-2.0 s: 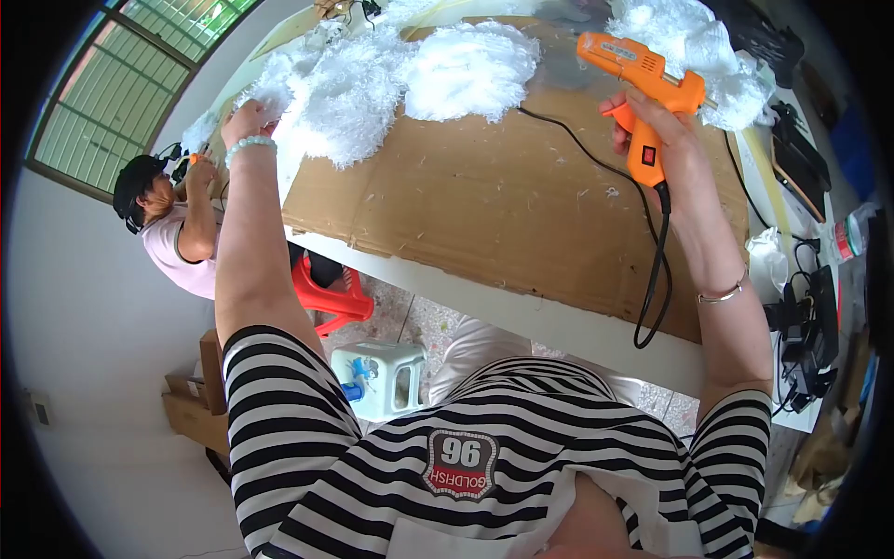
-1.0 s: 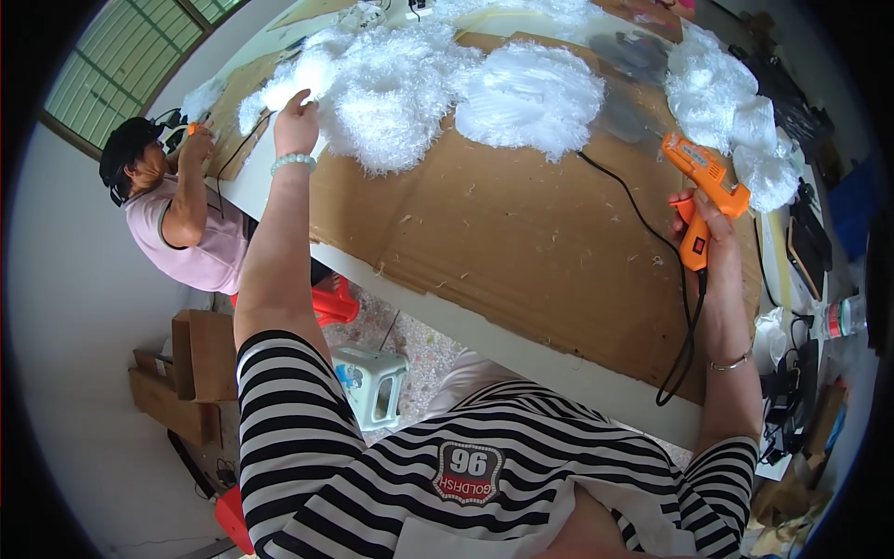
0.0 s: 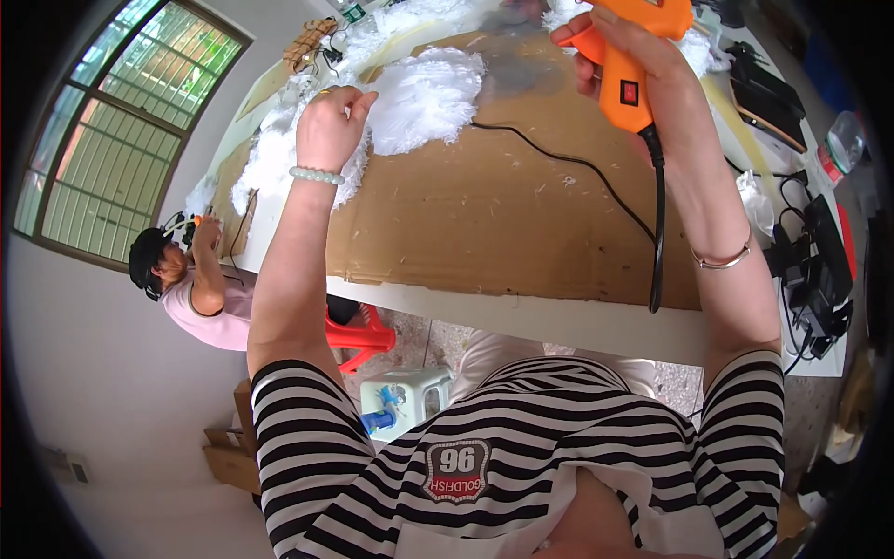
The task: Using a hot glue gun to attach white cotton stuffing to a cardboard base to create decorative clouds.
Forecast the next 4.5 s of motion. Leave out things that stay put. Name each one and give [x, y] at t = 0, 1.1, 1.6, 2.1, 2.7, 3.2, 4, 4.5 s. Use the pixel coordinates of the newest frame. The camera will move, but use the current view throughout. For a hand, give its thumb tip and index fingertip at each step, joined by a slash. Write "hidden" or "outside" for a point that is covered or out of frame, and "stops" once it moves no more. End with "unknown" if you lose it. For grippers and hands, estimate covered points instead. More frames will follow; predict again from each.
orange hot glue gun: [631, 28] [642, 67] hidden hidden hidden [563, 148] [584, 151] [588, 141]
white fluffy fabric piece: [349, 140] [370, 81] [470, 201] [516, 197] [511, 221] [514, 215] [504, 212] [504, 211]
left hand: [367, 97]/[357, 97] [344, 68]/[345, 61] [470, 165]/[473, 150] [513, 214]/[510, 201] [458, 225]/[447, 210] [463, 226]/[463, 202] [452, 191]/[445, 173] [534, 266]/[536, 238]
right hand: [597, 18]/[571, 14] outside outside outside [568, 4]/[546, 20] [523, 101]/[507, 106] [567, 162]/[551, 172] [580, 144]/[560, 152]

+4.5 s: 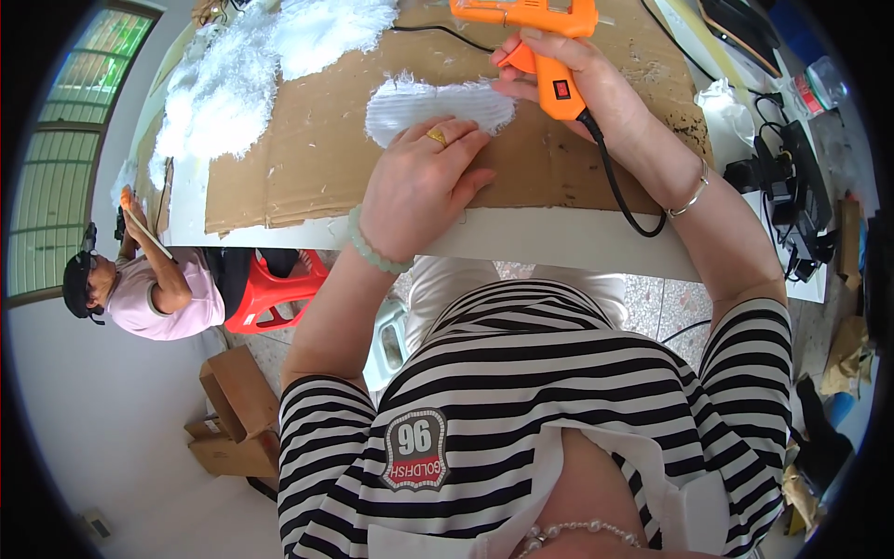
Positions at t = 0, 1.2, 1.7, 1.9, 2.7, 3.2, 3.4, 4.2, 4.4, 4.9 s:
orange hot glue gun: [542, 25] [583, 15] [607, 1] outside [589, 1] [589, 1] outside [588, 1] [590, 11] [585, 31]
clear plastic sheet: hidden hidden hidden hidden outside outside outside [453, 29] [419, 57] [436, 116]
left hand: [483, 174]/[483, 140] [663, 285]/[672, 257] [498, 19]/[499, 15] outside [446, 1]/outside outside outside [382, 26]/[380, 5] [351, 70]/[344, 38] [371, 123]/[369, 89]
right hand: [532, 28]/[506, 40] [578, 18]/[555, 27] [598, 8]/[580, 10] outside/[577, 4] [570, 6]/[556, 9] [565, 3]/[551, 9] [563, 4]/[550, 9] [568, 7]/[554, 10] [572, 2]/[557, 2] [570, 0]/outside

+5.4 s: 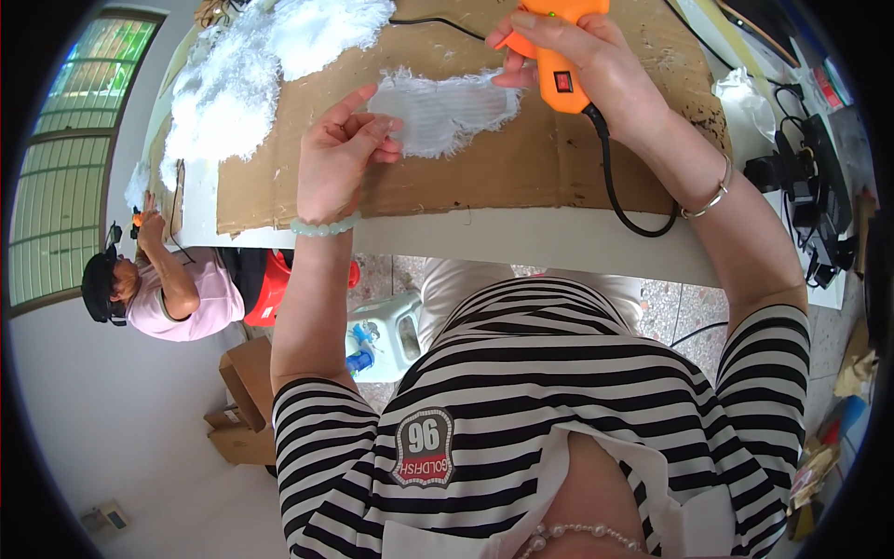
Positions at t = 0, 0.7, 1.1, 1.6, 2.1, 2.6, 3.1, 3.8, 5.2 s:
orange hot glue gun: [556, 17] [530, 18] [532, 23] [536, 27] [540, 21] [557, 28] [560, 30] [554, 25] [548, 25]
left hand: [380, 122]/[374, 90] [394, 131]/[386, 105] [374, 120]/[372, 104] [413, 176]/[408, 163] [425, 180]/[418, 160] [423, 181]/[415, 160] [448, 180]/[447, 139] [445, 181]/[440, 144] [408, 171]/[437, 141]
right hand: [520, 10]/[502, 15] [516, 37]/[494, 48] [515, 37]/[496, 50] [515, 34]/[497, 43] [521, 34]/[499, 48] [525, 22]/[506, 29] [526, 15]/[511, 22] [519, 18]/[507, 27] [515, 27]/[501, 33]

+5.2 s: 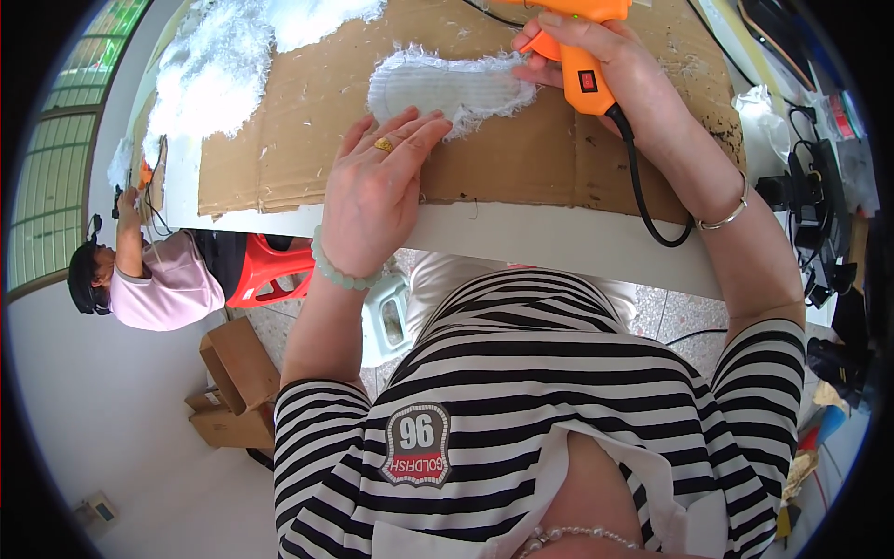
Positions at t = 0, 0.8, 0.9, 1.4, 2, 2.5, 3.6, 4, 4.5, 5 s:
orange hot glue gun: [578, 14] [534, 16] [524, 21] [489, 38] [501, 33] [517, 37] [572, 49] [556, 48] [594, 49] [625, 52]
left hand: [410, 154]/[444, 124] [422, 154]/[444, 124] [424, 154]/[448, 124] [429, 147]/[451, 121] [429, 143]/[455, 119] [425, 143]/[451, 116] stops
right hand: [544, 11]/[525, 15] [540, 51]/[512, 60] [529, 58]/[506, 64] [480, 80]/[500, 79] [495, 72]/[522, 78] [512, 76]/[549, 89] [576, 88]/[583, 94] [552, 91]/[579, 95] [596, 91]/[612, 93] [626, 95]/[631, 99]

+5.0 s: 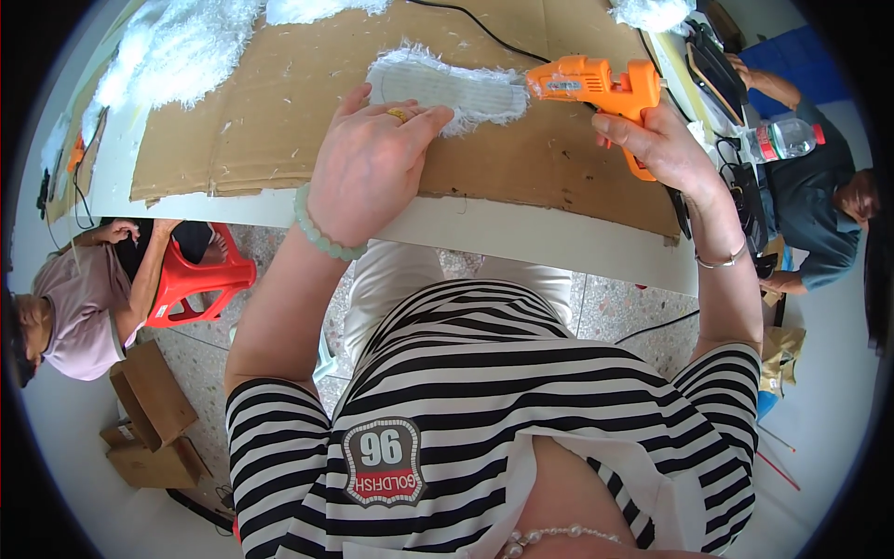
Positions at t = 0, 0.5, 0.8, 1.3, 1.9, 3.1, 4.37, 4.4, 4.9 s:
orange hot glue gun: [603, 87] [596, 87] [584, 83] [590, 85] [542, 70] [558, 52] stops
left hand: [414, 133]/[440, 116] [416, 133]/[441, 118] [414, 134]/[440, 116] [416, 134]/[440, 115] [415, 133]/[441, 114] [383, 43]/[389, 33] [404, 81]/[439, 73] [403, 77]/[438, 67] [428, 65]/[446, 55]
right hand: [600, 121]/[599, 124] [589, 120]/[596, 128] [580, 116]/[585, 123] [589, 126]/[589, 113] [540, 105]/[547, 88] [547, 58]/[512, 73] [537, 62]/[506, 70] [537, 61]/[506, 69] [541, 56]/[510, 61]

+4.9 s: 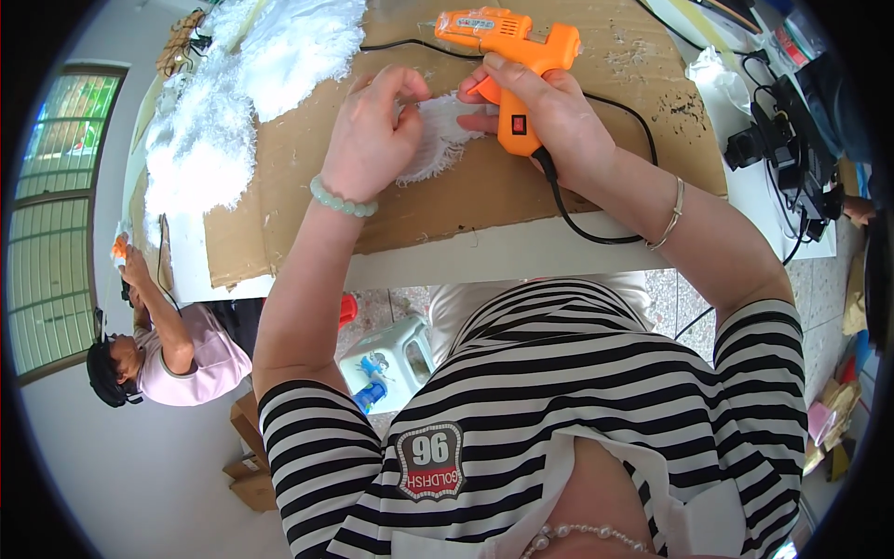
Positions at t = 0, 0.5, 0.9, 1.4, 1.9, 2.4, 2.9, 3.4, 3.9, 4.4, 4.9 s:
orange hot glue gun: [514, 48] [517, 48] [515, 48] [516, 48] [519, 45] [541, 39] [541, 37] [554, 29] [519, 29] [518, 36] [517, 37]
white fluffy fabric piece: [433, 136] [433, 136] [433, 136] [433, 136] [433, 136] [449, 130] [445, 130] [463, 121] [431, 136] stops
left hand: [405, 109]/[415, 93] [395, 100]/[392, 81] [282, 89]/[276, 84] [427, 94]/[429, 90] [420, 110]/[429, 105] [422, 103]/[449, 95] [420, 100]/[450, 86] [445, 125]/[473, 113] [375, 127]/[400, 116] [393, 138]/[429, 122] [369, 136]/[402, 113]
right hand: [492, 59]/[473, 74] [495, 58]/[475, 73] [495, 60]/[475, 75] [498, 57]/[474, 74] [501, 56]/[476, 72] [524, 42]/[500, 54] [520, 41]/[499, 52] [528, 30]/[509, 41] [494, 45]/[479, 67] [496, 50]/[480, 62] [496, 52]/[478, 67]

